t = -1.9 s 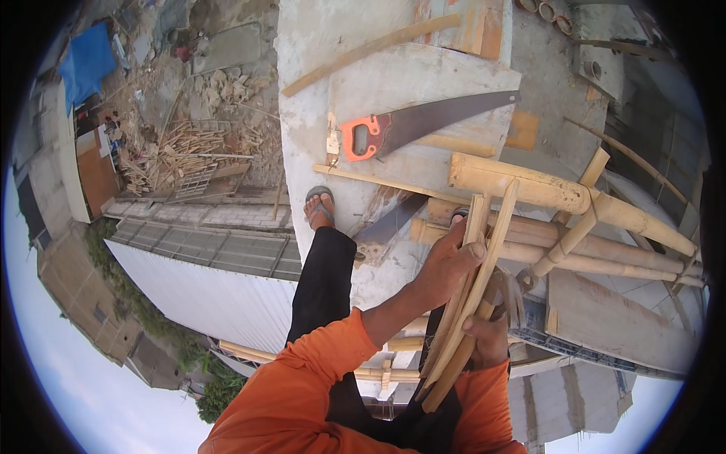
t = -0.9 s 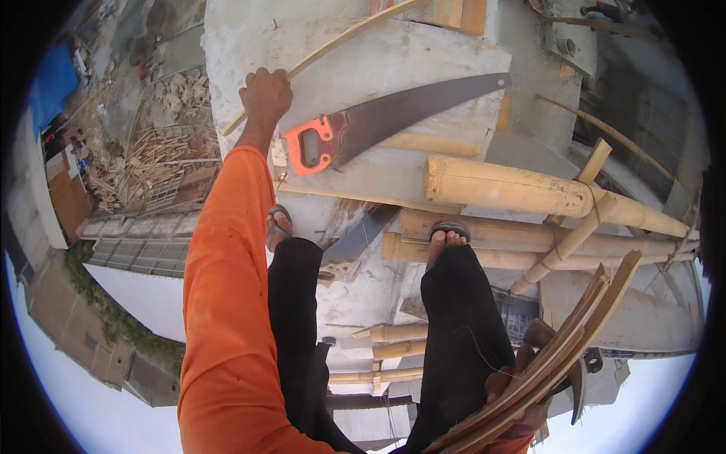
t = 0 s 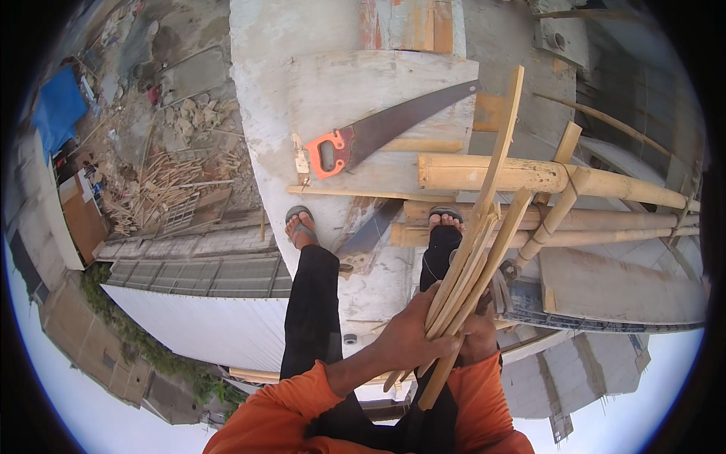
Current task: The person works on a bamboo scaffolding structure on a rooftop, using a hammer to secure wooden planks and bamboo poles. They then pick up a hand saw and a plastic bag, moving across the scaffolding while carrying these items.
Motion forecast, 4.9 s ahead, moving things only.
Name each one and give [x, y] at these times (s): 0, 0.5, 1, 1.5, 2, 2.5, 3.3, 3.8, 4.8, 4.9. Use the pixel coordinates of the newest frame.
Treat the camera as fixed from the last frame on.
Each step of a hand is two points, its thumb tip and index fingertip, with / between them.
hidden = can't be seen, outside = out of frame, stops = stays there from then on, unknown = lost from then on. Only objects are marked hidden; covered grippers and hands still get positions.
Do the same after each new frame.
hand saw with orange handle: [386, 125] [386, 125] [386, 125] [386, 125] [382, 123] [384, 160] [221, 293] [442, 170] hidden hidden
bundle of bamboo slats: [471, 293] [480, 296] [488, 297] [465, 298] [519, 303] [505, 311] [532, 428] [567, 424] [643, 389] [647, 384]
long curved bamboo slat: [479, 221] [486, 239] [490, 239] [483, 248] [520, 244] [541, 277] [587, 444] [605, 437] hidden hidden
claw hammer: [497, 295] [513, 293] [518, 297] [497, 302] [485, 289] [524, 309] [557, 416] [578, 422] [638, 398] [644, 391]
left hand: [457, 341]/[440, 286] [474, 348]/[450, 275] [436, 351]/[434, 276] [465, 354]/[451, 281] [314, 150]/[306, 134] [321, 197]/[322, 192] [206, 313]/[209, 308] [330, 296]/[331, 274] [702, 268]/[701, 270] unknown
right hand: [460, 324]/[456, 276] [475, 331]/[465, 277] [477, 339]/[464, 288] [461, 335]/[460, 282] [501, 363]/[483, 300] [505, 355]/[486, 296] [535, 439]/[547, 407] [567, 436]/[581, 405] [639, 400]/[644, 382] [645, 393]/[649, 376]

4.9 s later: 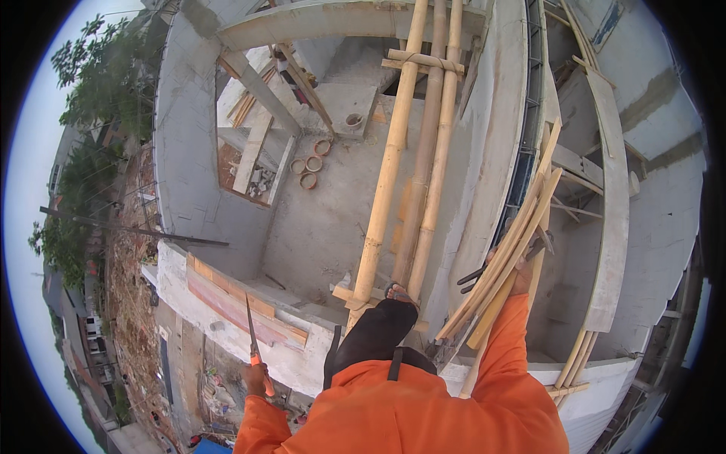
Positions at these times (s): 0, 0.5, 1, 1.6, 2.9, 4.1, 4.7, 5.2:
hand saw with orange handle: [254, 343] [238, 245] [298, 223] [330, 128] outside outside hidden hidden
bundle of bamboo slats: [510, 252] [565, 213] [573, 114] [580, 74] outside outside stops
long curved bamboo slat: [514, 233] [569, 197] [574, 102] [580, 66] outside outside stops
claw hammer: [538, 241] [590, 213] [600, 112] [603, 74] outside outside stops
left hand: [263, 366]/[263, 366] [253, 272]/[250, 271] [297, 245]/[293, 247] [311, 157]/[303, 162] outside outside outside outside
right hand: [521, 260]/[508, 241] [579, 215]/[564, 201] [589, 113]/[572, 105] [592, 71]/[582, 68] outside outside outside outside

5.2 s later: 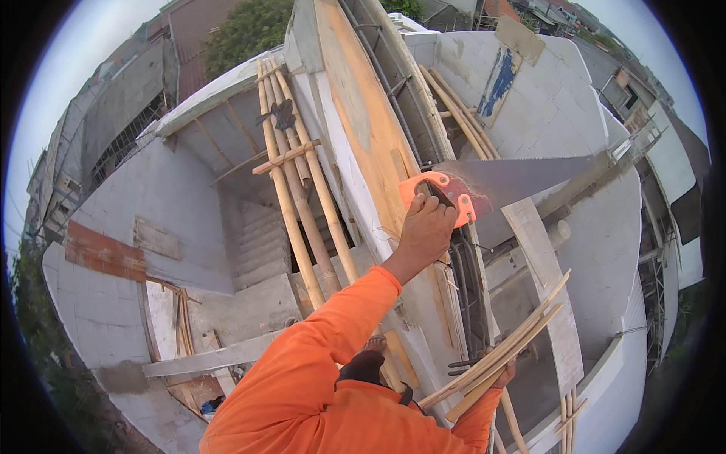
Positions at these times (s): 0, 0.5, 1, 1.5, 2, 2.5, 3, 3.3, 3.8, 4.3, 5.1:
hand saw with orange handle: [499, 184] [495, 185] [498, 190] [488, 197] [467, 95] [407, 61] [354, 46] [306, 83] [242, 259] [261, 226] [246, 214]
bundle of bamboo slats: [503, 355] [512, 331] [522, 339] [534, 325] [555, 274] [526, 194] [524, 152] [511, 136] [473, 121] [402, 86] [296, 27]
long curved bamboo slat: [505, 346] [515, 320] [524, 330] [538, 315] [556, 261] [523, 184] [517, 145] [503, 130] [465, 121] [400, 87] [297, 27]
claw hammer: [525, 346] [540, 324] [541, 323] [559, 315] hidden hidden hidden hidden hidden hidden outside
left hand: [446, 223]/[448, 219] [450, 226]/[453, 219] [452, 229]/[455, 220] [453, 237]/[454, 228] [434, 162]/[431, 153] [394, 128]/[375, 115] [352, 106]/[334, 102] [284, 160]/[276, 158] [252, 294]/[249, 297] [256, 247]/[251, 256] [239, 235]/[237, 241]
right hand: [512, 356]/[511, 337] [526, 334]/[525, 309] [534, 342]/[535, 315] [543, 331]/[552, 299] [574, 273]/[579, 239] [550, 163]/[536, 156] [540, 122]/[535, 113] [532, 104]/[524, 88] [491, 86]/[494, 66] [417, 53]/[437, 34] [301, 32]/[298, 11]

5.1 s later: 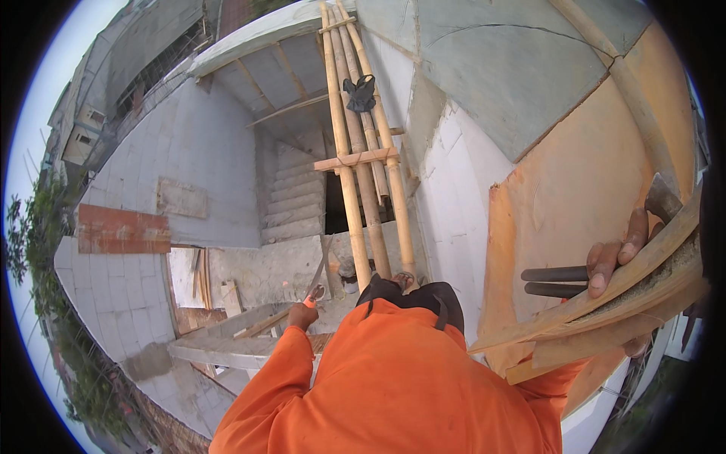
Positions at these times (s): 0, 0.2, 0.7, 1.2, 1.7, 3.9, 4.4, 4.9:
hand saw with orange handle: [318, 278] [312, 278] [299, 278] [277, 222] [277, 217] [309, 124] [300, 89] [309, 52]
bundle of bamboo slats: [613, 312] [600, 265] [510, 208] [464, 176] [449, 156] outside outside outside
long curved bamboo slat: [613, 292] [604, 231] [506, 152] [448, 115] [430, 114] outside outside outside
claw hammer: [664, 210] [607, 189] [541, 190] [492, 161] [466, 139] outside outside outside
left hand: [312, 311]/[307, 312] [307, 313]/[301, 317] [296, 311]/[288, 317] [272, 262]/[266, 262] [268, 261]/[259, 259] [300, 149]/[293, 153] [302, 103]/[300, 107] [306, 71]/[306, 73]
right hand: [607, 355]/[641, 248] [582, 321]/[598, 220] [517, 241]/[493, 200] [471, 195]/[462, 177] [458, 162]/[453, 146] outside outside outside

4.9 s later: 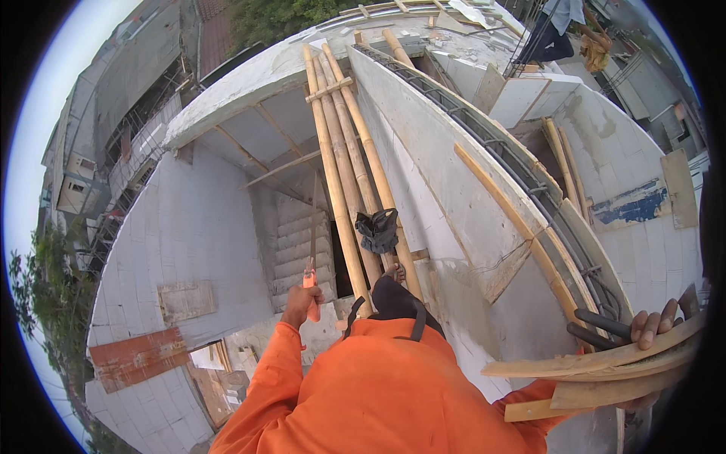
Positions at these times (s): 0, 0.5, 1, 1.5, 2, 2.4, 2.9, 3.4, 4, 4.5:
hand saw with orange handle: [313, 244] [405, 100] [476, 119] [486, 82] [424, 114] [376, 180] [402, 219] [398, 220] [392, 201] [414, 124]
bundle of bamboo slats: [607, 372] [580, 202] [537, 147] [542, 145] [492, 91] [412, 154] [424, 209] [423, 215] [426, 188] [467, 107]
long curved bamboo slat: [605, 360] [584, 183] [539, 123] [540, 132] [482, 83] [397, 133] [412, 181] [406, 179] [409, 151] [466, 81]
claw hammer: [686, 312] [622, 163] [583, 120] [598, 104] [484, 54] [393, 154] [435, 207] [438, 213] [438, 186] [451, 93]
black plastic bag: [378, 230] [378, 230] [378, 230] [378, 230] [378, 230] [378, 230] [382, 227] [378, 224] [342, 217] [305, 220]
left hand: [319, 291]/[319, 292] [372, 182]/[360, 179] [419, 175]/[419, 171] [428, 133]/[429, 121] [301, 156]/[321, 161] [335, 227]/[339, 232] [369, 231]/[361, 237] [379, 235]/[377, 242] [333, 242]/[335, 246] [292, 233]/[294, 236]
right hand: [652, 358]/[663, 329] [610, 228]/[596, 162] [573, 141]/[545, 110] [589, 137]/[572, 89] [491, 129]/[469, 82] [417, 181]/[405, 160] [423, 228]/[419, 216] [427, 236]/[424, 224] [424, 221]/[414, 200] [459, 143]/[446, 106]

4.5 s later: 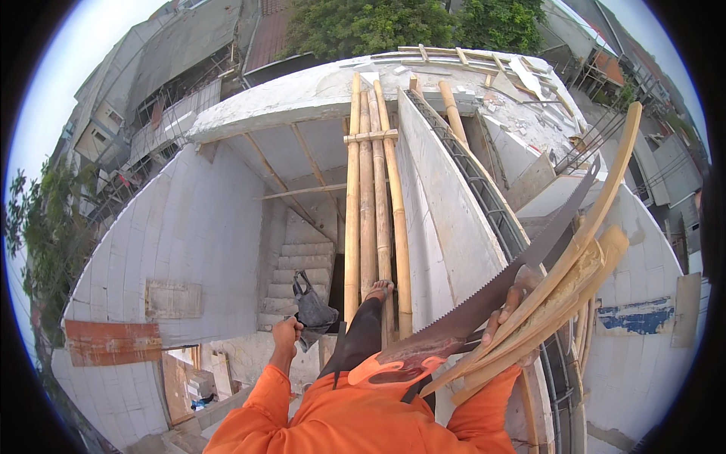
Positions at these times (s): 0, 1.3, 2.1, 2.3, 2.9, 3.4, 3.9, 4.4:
hand saw with orange handle: [476, 309] [539, 214] [524, 137] [526, 125] [502, 79] [480, 39] [463, 26] [450, 15]
bundle of bamboo slats: [542, 312] [583, 247] [550, 161] [550, 148] [519, 88] [490, 43] [473, 28] [460, 13]
long curved bamboo slat: [556, 276] [593, 228] [556, 152] [553, 139] [522, 83] [494, 38] [476, 24] [459, 13]
claw hammer: [533, 284] [610, 236] [574, 154] [578, 138] [540, 76] [506, 31] [486, 18] [469, 4]
black plastic bag: [313, 311] [307, 239] [305, 193] [308, 175] [318, 148] [324, 111] [324, 89] [322, 82]
left hand: [296, 321]/[298, 325] [279, 254]/[281, 256] [273, 206]/[276, 207] [277, 192]/[279, 194] [291, 153]/[293, 153] [301, 123]/[303, 124] [302, 97]/[303, 97] [302, 91]/[305, 91]
right hand: [515, 354]/[520, 298] [588, 256]/[597, 224] [561, 166]/[576, 146] [562, 150]/[571, 131] [527, 84]/[541, 74] [497, 37]/[509, 30] [478, 23]/[488, 18] [462, 9]/[468, 7]

